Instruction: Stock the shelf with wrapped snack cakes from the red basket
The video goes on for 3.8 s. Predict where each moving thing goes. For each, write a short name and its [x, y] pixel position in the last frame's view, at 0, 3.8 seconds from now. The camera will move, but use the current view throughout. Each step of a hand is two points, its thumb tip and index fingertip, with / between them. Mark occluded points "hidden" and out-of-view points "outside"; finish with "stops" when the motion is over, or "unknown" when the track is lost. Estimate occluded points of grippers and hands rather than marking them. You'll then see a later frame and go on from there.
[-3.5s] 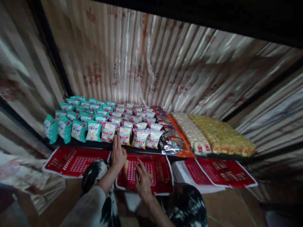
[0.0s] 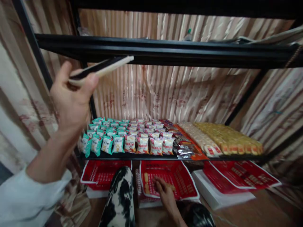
smartphone in a pale case: [100, 69] [154, 147]
left hand: [96, 90]/[77, 75] [155, 150]/[152, 147]
right hand: [156, 181]/[153, 179] [164, 150]/[159, 144]

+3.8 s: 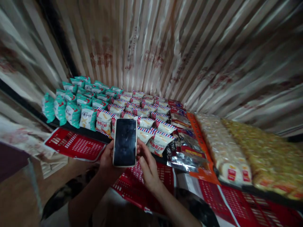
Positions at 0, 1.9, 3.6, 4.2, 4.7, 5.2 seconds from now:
smartphone in a pale case: [125, 143] [128, 147] [130, 149] stops
right hand: [140, 156]/[137, 140] [141, 157]/[139, 146] [146, 163]/[136, 157] [144, 164]/[133, 157] [150, 156]/[155, 139] [152, 156]/[157, 139]

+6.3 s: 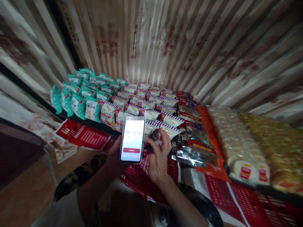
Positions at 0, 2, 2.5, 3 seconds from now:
right hand: [152, 154]/[146, 139] [149, 158]/[139, 146] stops

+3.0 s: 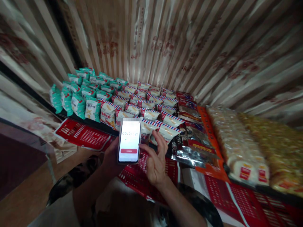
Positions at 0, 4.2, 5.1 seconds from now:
smartphone in a pale case: [130, 142] [142, 166] [135, 163]
left hand: [136, 158]/[132, 141] [151, 162]/[156, 156] [136, 139]/[138, 132]
right hand: [149, 158]/[140, 146] [180, 159]/[167, 146] [153, 145]/[149, 137]

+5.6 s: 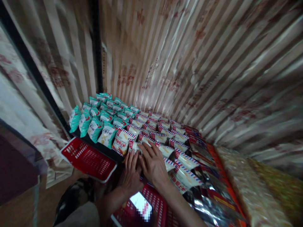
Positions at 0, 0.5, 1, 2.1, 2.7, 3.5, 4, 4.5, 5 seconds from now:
left hand: [146, 173]/[143, 158] [140, 172]/[142, 159] [150, 186]/[155, 174] [148, 182]/[154, 171] [123, 173]/[128, 162] [114, 156]/[119, 147] [113, 156]/[119, 145] [112, 156]/[117, 145] [106, 152]/[107, 141]
right hand: [142, 156]/[139, 146] [163, 182]/[165, 168] [158, 187]/[173, 178] [165, 191]/[168, 181] [131, 188]/[129, 173] [125, 169]/[124, 158] [125, 167]/[124, 156] [124, 164]/[124, 155] [122, 162]/[122, 152]

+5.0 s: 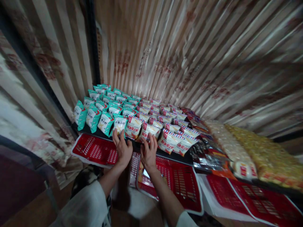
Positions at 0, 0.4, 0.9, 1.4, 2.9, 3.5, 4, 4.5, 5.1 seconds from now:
left hand: [127, 141]/[125, 131] [124, 138]/[121, 128] [126, 139]/[120, 128] [111, 134]/[106, 124] [108, 124]/[95, 119] [130, 139]/[136, 137] [141, 147]/[144, 145] [145, 151]/[149, 142] [147, 157]/[150, 150]

